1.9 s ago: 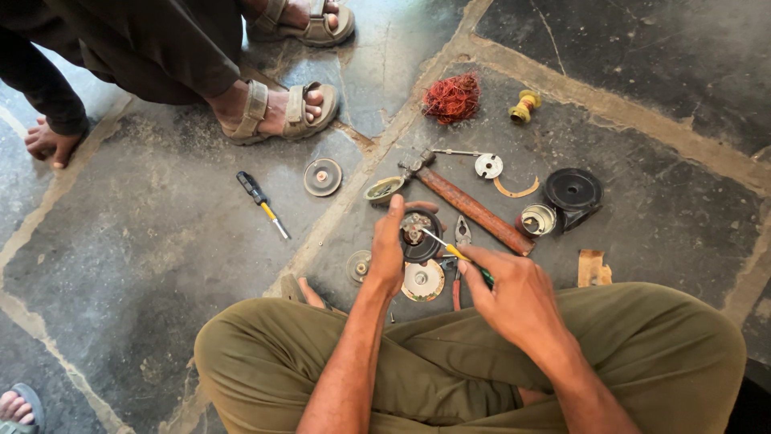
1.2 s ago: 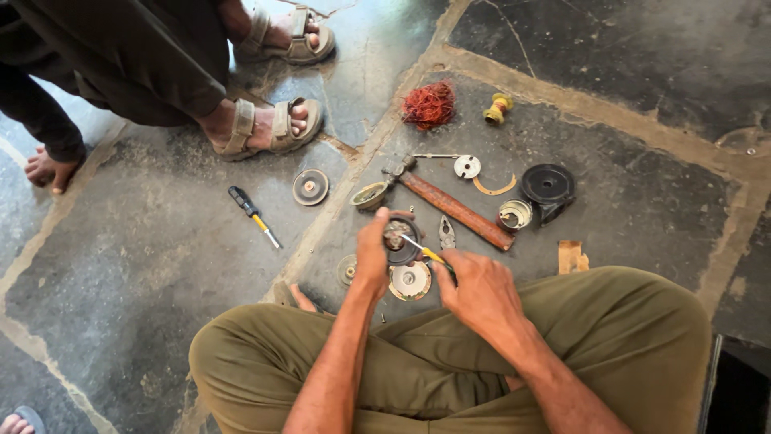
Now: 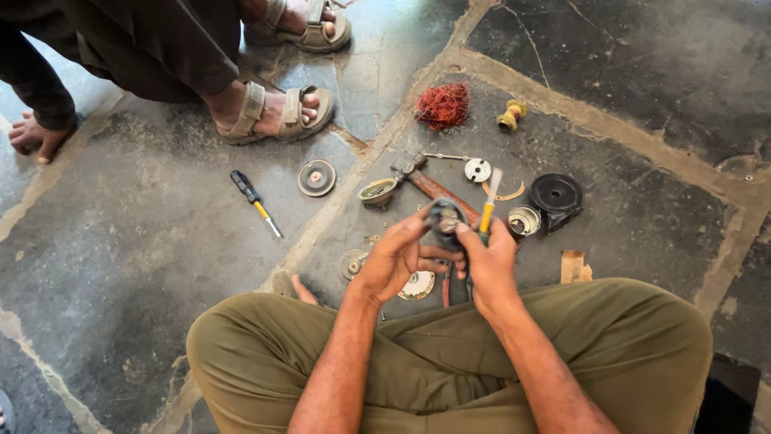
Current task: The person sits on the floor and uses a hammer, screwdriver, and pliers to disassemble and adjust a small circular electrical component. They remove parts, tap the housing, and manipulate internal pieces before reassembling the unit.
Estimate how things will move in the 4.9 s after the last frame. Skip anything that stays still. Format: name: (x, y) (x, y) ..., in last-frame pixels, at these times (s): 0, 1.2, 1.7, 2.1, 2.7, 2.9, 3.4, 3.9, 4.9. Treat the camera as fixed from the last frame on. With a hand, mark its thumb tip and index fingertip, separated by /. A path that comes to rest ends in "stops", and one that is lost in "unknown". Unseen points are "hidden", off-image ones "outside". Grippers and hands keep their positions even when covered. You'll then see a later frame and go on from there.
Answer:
black round horn housing with copper coil: (446, 223) (379, 221) (378, 222) (382, 221) (379, 212) (379, 210) (380, 213) (369, 222) (373, 226)
green-handled screwdriver with yellow neck: (485, 222) (404, 259) (398, 269) (403, 269) (400, 254) (401, 250) (415, 254) (407, 263) (438, 229)
left hand: (409, 217)/(440, 212) (347, 204)/(381, 189) (358, 213)/(374, 196) (353, 207)/(384, 197) (356, 189)/(386, 193) (355, 185)/(388, 188) (352, 184)/(390, 178) (353, 195)/(368, 193) (345, 208)/(366, 199)
right hand: (460, 228)/(469, 230) (414, 285)/(410, 256) (405, 280)/(398, 262) (405, 280)/(401, 252) (408, 281)/(401, 251) (410, 273)/(400, 245) (429, 259)/(412, 246) (414, 278)/(404, 256) (431, 244)/(435, 209)

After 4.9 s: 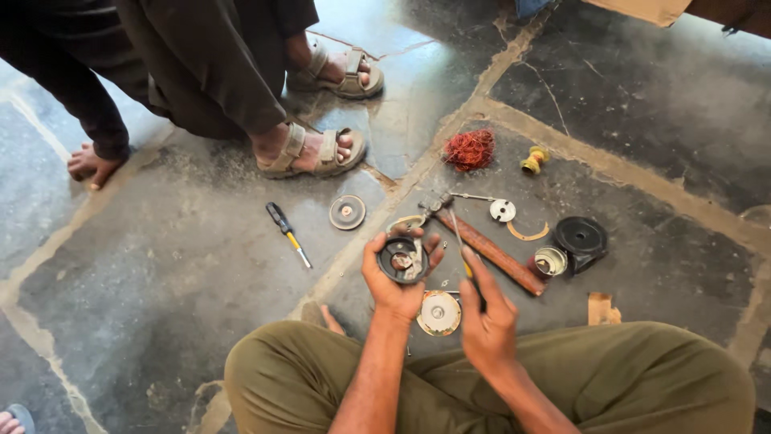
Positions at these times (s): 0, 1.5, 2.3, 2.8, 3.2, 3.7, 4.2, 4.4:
black round horn housing with copper coil: (402, 259) (393, 273) (409, 258) (403, 263) (403, 258) (404, 262) (399, 266) (401, 257)
green-handled screwdriver with yellow neck: (467, 266) (478, 282) (438, 296) (429, 295) (438, 293) (433, 297) (422, 296) (428, 296)
left hand: (377, 241)/(397, 233) (374, 255)/(384, 259) (384, 234)/(408, 228) (382, 247)/(399, 238) (378, 239)/(399, 228) (379, 245)/(399, 235) (378, 244)/(402, 240) (377, 239)/(396, 234)
right hand: (460, 280)/(466, 247) (476, 297)/(488, 269) (442, 316)/(436, 285) (431, 307)/(427, 278) (444, 315)/(440, 288) (437, 322)/(429, 287) (426, 318)/(418, 286) (433, 318)/(427, 288)

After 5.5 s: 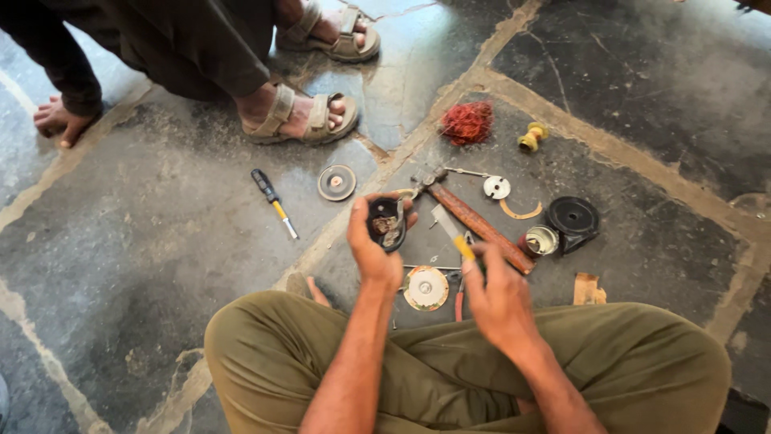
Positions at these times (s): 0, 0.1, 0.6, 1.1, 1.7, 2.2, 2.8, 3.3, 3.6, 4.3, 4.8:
black round horn housing with copper coil: (385, 224) (389, 225) (430, 249) (442, 258) (441, 250) (404, 233) (418, 240) (411, 225) (449, 247) (433, 244) (388, 227)
green-handled screwdriver with yellow neck: (465, 250) (492, 248) (456, 252) (458, 260) (475, 247) (429, 271) (433, 250) (475, 244) (468, 260) (448, 250) (425, 260)
left hand: (357, 202)/(379, 197) (355, 198)/(389, 194) (398, 217)/(433, 215) (435, 228)/(452, 230) (428, 223)/(447, 222) (374, 208)/(403, 204) (396, 218)/(424, 213) (429, 232)/(411, 196) (474, 276)/(447, 212) (418, 225)/(433, 215) (350, 207)/(400, 207)
right hand: (469, 264)/(473, 252) (479, 252)/(489, 237) (425, 266)/(441, 242) (445, 251)/(449, 248) (460, 248)/(471, 235) (433, 290)/(431, 260) (435, 272)/(442, 242) (475, 259)/(474, 258) (472, 256)/(455, 252) (447, 268)/(443, 250) (430, 281)/(428, 256)

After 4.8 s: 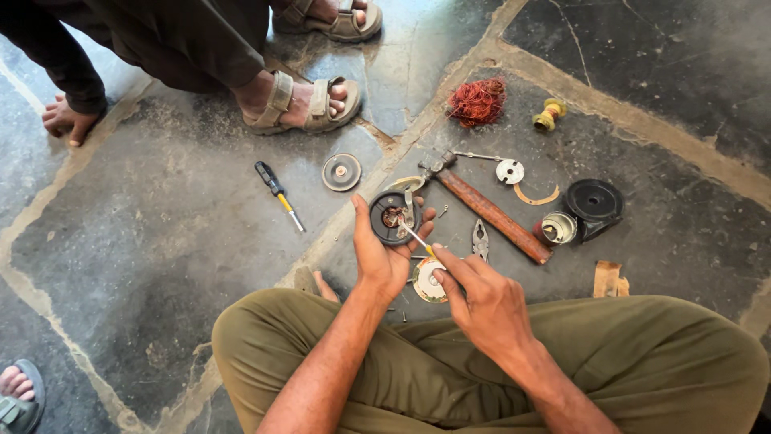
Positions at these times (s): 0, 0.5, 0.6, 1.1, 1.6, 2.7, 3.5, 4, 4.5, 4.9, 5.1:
black round horn housing with copper coil: (394, 218) (417, 221) (416, 223) (407, 221) (403, 217) (405, 223) (402, 225) (392, 229) (399, 224) (401, 226) (392, 225)
green-handled screwdriver with yellow neck: (432, 253) (433, 254) (434, 253) (463, 243) (474, 252) (442, 259) (432, 266) (414, 257) (431, 264) (434, 263) (425, 264)
left hand: (354, 198)/(406, 196) (384, 205)/(421, 201) (380, 204)/(424, 206) (367, 197)/(421, 203) (367, 199)/(414, 199) (373, 202)/(413, 204) (369, 203)/(408, 207) (359, 212)/(400, 214) (364, 204)/(405, 209) (364, 206)/(407, 213) (355, 210)/(396, 212)
right hand: (438, 276)/(436, 249) (439, 283)/(438, 247) (436, 280)/(435, 247) (467, 252)/(467, 230) (478, 258)/(490, 252) (446, 267)/(449, 259) (433, 271)/(438, 262) (418, 260)/(424, 257) (433, 267)/(434, 260) (435, 268)/(436, 268) (423, 265)/(425, 265)

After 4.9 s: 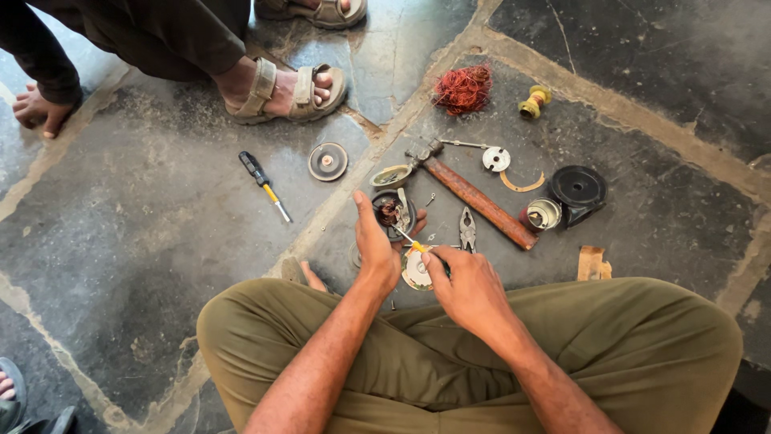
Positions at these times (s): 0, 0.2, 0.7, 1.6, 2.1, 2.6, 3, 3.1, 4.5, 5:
black round horn housing with copper coil: (393, 215) (384, 214) (387, 213) (391, 212) (412, 212) (432, 227) (439, 224) (439, 222) (407, 212) (422, 223)
green-handled screwdriver with yellow neck: (420, 248) (410, 249) (408, 247) (423, 242) (512, 242) stops
left hand: (354, 196)/(398, 201) (346, 200)/(388, 201) (343, 198)/(390, 198) (348, 198)/(392, 199) (378, 190)/(415, 188) (416, 194)/(439, 212) (423, 197)/(448, 201) (424, 197)/(448, 200) (397, 214)/(401, 184) (406, 207)/(420, 181)
right hand: (427, 256)/(428, 257) (415, 253)/(417, 254) (419, 256)/(420, 251) (429, 250)/(434, 251) (444, 230)/(453, 194) (436, 232)/(440, 219) (447, 221)/(453, 215) (449, 215)/(456, 211) (420, 261)/(405, 233) (428, 239)/(417, 210)

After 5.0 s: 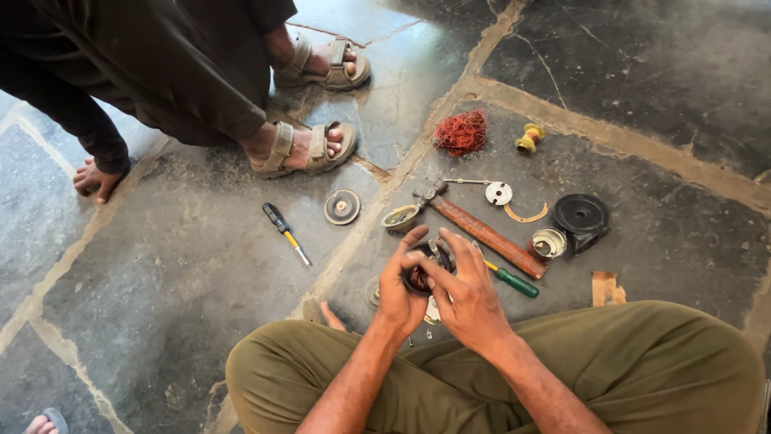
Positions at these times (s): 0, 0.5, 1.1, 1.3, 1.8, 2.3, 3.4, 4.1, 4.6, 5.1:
black round horn housing with copper coil: (425, 268) (437, 281) (451, 277) (456, 276) (447, 271) (445, 279) (453, 289) (443, 282) (442, 275) (446, 273)
left hand: (410, 253)/(422, 229) (427, 253)/(434, 252) (409, 262)/(424, 274) (436, 263)/(449, 276) (437, 245)/(446, 258) (433, 243)/(448, 253) (449, 250)/(468, 264) (427, 243)/(459, 263) (416, 245)/(452, 258) (418, 246)/(454, 248)
right hand: (432, 282)/(419, 256) (428, 298)/(431, 275) (469, 285)/(455, 257) (460, 296)/(448, 264) (446, 295)/(448, 283) (465, 298)/(463, 299) (452, 282)/(455, 277) (451, 291)/(454, 266) (447, 302)/(443, 291) (454, 298)/(456, 275)

